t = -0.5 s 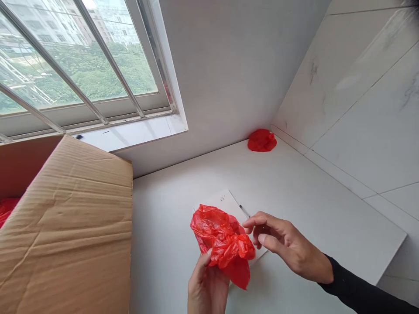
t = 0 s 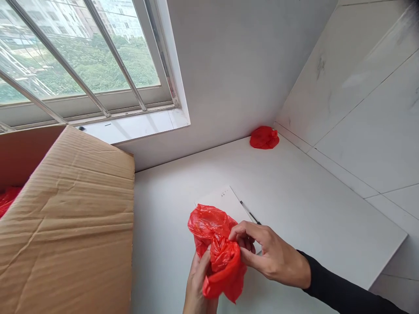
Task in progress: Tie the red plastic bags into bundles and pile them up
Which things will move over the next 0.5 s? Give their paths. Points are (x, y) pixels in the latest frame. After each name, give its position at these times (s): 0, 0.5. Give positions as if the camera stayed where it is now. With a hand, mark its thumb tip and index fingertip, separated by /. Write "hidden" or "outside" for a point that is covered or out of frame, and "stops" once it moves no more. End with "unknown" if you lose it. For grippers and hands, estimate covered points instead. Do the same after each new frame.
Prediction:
left hand: (214, 248)/(212, 231) (209, 253)/(204, 237)

